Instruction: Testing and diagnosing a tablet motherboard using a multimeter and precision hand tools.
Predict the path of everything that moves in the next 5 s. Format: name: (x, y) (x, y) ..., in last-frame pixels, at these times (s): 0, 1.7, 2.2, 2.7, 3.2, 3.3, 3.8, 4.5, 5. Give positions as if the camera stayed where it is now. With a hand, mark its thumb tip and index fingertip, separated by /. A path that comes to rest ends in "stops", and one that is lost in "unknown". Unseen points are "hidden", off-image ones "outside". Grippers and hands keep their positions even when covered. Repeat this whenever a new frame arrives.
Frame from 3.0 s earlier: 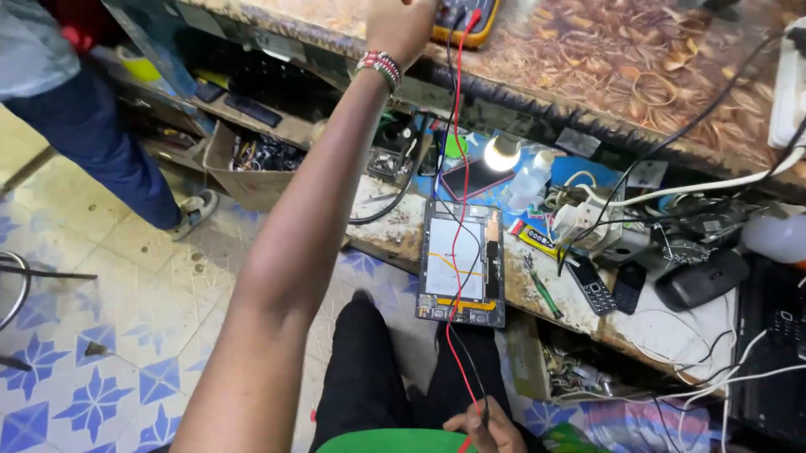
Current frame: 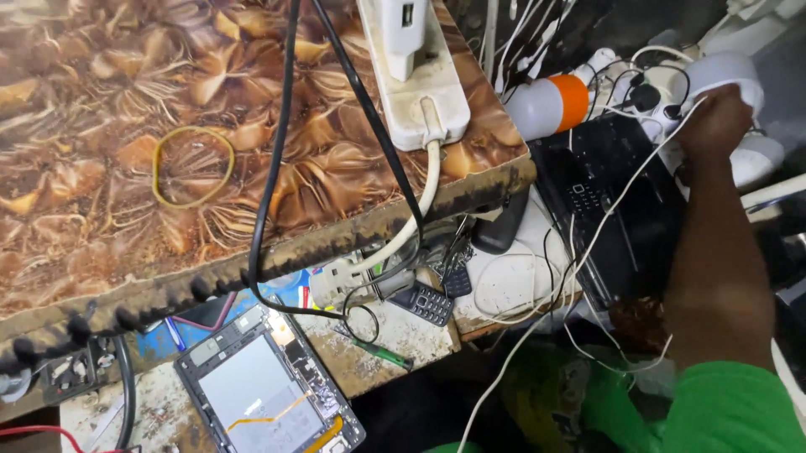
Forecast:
white USB charging cable: (592, 245) outside (576, 279) (423, 211) (402, 214) (404, 218) (366, 389) outside outside
right hand: (706, 87)/(714, 96) (555, 400)/(523, 382) (757, 90)/(729, 92) (398, 75)/(448, 29) (396, 65)/(431, 63) (396, 57)/(436, 53) (467, 274)/(475, 156) outside outside

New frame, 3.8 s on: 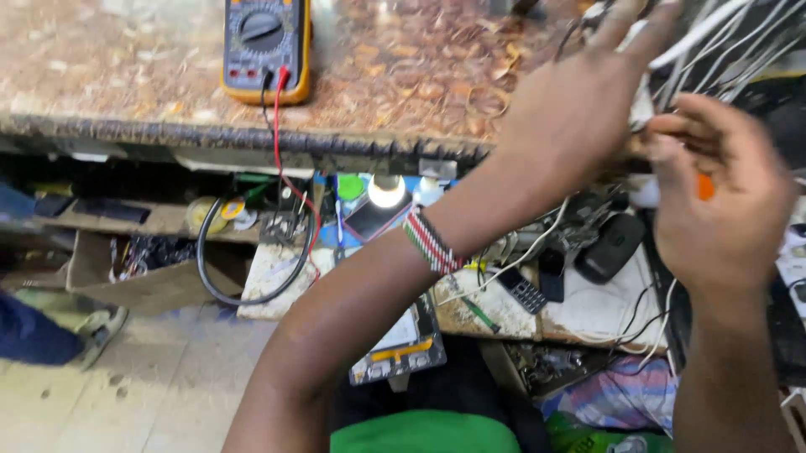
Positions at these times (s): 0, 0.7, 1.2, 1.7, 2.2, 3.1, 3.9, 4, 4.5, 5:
red multimeter probe: (300, 343) (300, 343) (300, 343) (300, 343) (300, 343) (297, 331) (391, 436) (385, 412) (374, 374) (402, 376)
black multimeter probe: hidden hidden hidden hidden hidden hidden (372, 381) (409, 365) (460, 324) (454, 334)
white USB charging cable: (529, 252) (516, 396) (508, 417) (495, 412) (487, 409) (494, 368) stops
wide orange flex cable: (402, 351) (402, 351) (402, 351) (402, 351) (402, 351) (402, 351) (402, 351) (402, 351) (427, 345) (392, 365)
opened tablet: (401, 333) (401, 333) (387, 299) stops
left hand: (630, 94)/(679, 3) (365, 388)/(385, 385) (393, 353)/(401, 366) (396, 371)/(400, 380) (398, 374)/(404, 390) (292, 332)/(302, 341) (373, 414)/(382, 404) (366, 390)/(379, 389) (392, 334)/(400, 325) (413, 340)/(417, 327)
right hand: (663, 148)/(685, 98) (446, 415)/(432, 394) (407, 389)/(397, 395) (403, 385)/(394, 392) (405, 383)/(397, 394) (400, 372)/(394, 377) (403, 403)/(395, 403) (429, 373)/(416, 372) (451, 327)/(435, 320) (430, 339)/(431, 326)

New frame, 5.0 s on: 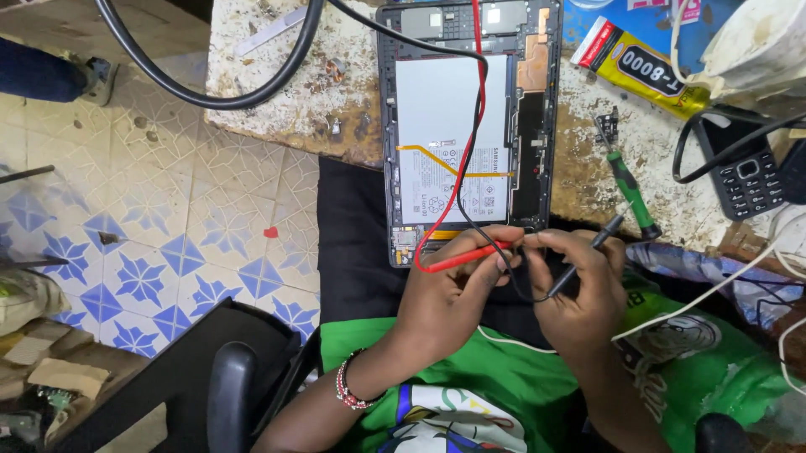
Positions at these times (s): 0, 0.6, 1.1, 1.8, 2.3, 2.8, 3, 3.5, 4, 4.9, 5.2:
red multimeter probe: (463, 258) (447, 270) (444, 266) (444, 267) (445, 265) (448, 264) (453, 263) (459, 264) (461, 263) (461, 245) (460, 240)
black multimeter probe: (584, 257) (586, 288) (583, 297) (584, 297) (585, 293) (596, 303) (585, 318) (591, 304) (589, 304) (588, 282) (585, 285)
wide orange flex cable: (451, 234) (491, 242) (491, 245) (490, 247) (489, 246) (490, 241) (486, 235) (488, 237) (488, 236) (465, 222) (464, 220)
left hand: (508, 256)/(519, 232) (484, 270)/(500, 270) (489, 268)/(508, 262) (490, 269)/(510, 265) (488, 268)/(506, 267) (496, 271)/(510, 265) (496, 274)/(510, 260) (502, 276)/(514, 259) (502, 276)/(514, 259) (504, 262)/(515, 250) (502, 259)/(517, 247)
right hand: (532, 244)/(544, 231) (525, 271)/(535, 282) (526, 275)/(534, 291) (532, 281)/(535, 295) (527, 276)/(534, 291) (610, 305)/(570, 267) (550, 302)/(564, 282) (547, 292)/(544, 275) (545, 294)/(547, 275) (540, 274)/(542, 256) (539, 274)/(543, 259)

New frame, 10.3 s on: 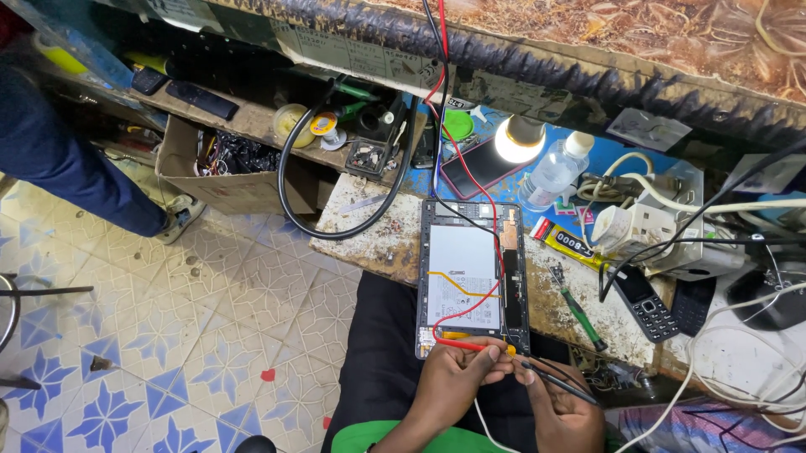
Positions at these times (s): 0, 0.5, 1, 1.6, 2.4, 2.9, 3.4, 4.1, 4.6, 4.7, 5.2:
black multimeter probe: (562, 384) (562, 385) (560, 385) (562, 387) (562, 386) (563, 386) (563, 386) (567, 389) (568, 387) (568, 387) (593, 373)
wide orange flex cable: (466, 336) (466, 336) (466, 336) (468, 336) (469, 337) (469, 337) (469, 336) (469, 337) (469, 335) (469, 336) (485, 334)
left hand: (498, 346)/(509, 348) (498, 347)/(508, 348) (498, 348)/(508, 348) (497, 346)/(508, 352) (497, 346)/(508, 351) (498, 346)/(508, 354) (498, 349)/(510, 351) (497, 350)/(508, 349) (498, 350)/(509, 349) (498, 349)/(509, 350) (490, 345)/(488, 370)
right hand: (528, 372)/(527, 361) (529, 373)/(527, 361) (527, 373)/(527, 361) (530, 373)/(530, 361) (530, 374)/(530, 361) (531, 373)/(526, 361) (530, 374)/(524, 365) (531, 375)/(528, 365) (531, 374)/(528, 363) (531, 374)/(528, 362) (551, 365)/(557, 355)

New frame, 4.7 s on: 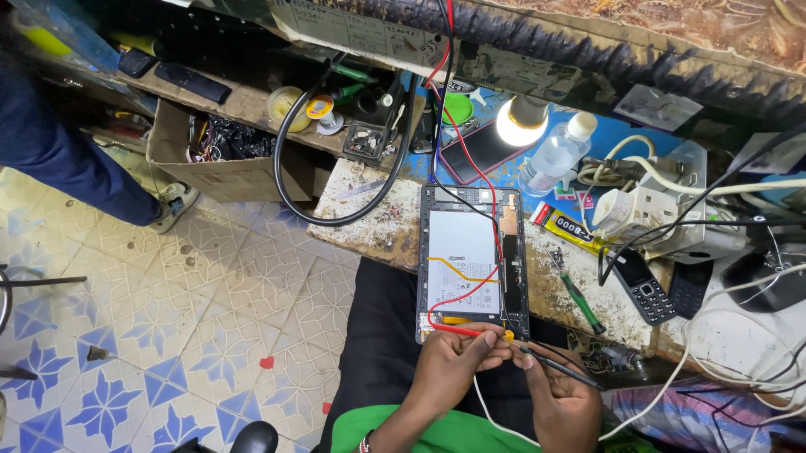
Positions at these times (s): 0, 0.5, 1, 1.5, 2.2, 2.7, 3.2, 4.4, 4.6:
red multimeter probe: (462, 331) (455, 324) (379, 313) (380, 254) stops
black multimeter probe: (563, 369) (588, 355) (389, 324) (348, 302) (353, 288) stops
left hand: (494, 333)/(505, 333) (486, 328)/(485, 353) (414, 329)/(424, 333) (376, 313)/(338, 287) (458, 334)/(464, 341) (479, 340)/(489, 341) (483, 320)/(488, 318) (487, 326)/(489, 313) (485, 326)/(492, 320)
right hand: (527, 357)/(524, 345) (547, 347)/(552, 337) (507, 353)/(496, 339) (520, 321)/(512, 305) (520, 320)/(511, 305) (523, 322)/(513, 304) (522, 319)/(512, 302) (530, 324)/(511, 305) (528, 322)/(515, 304)

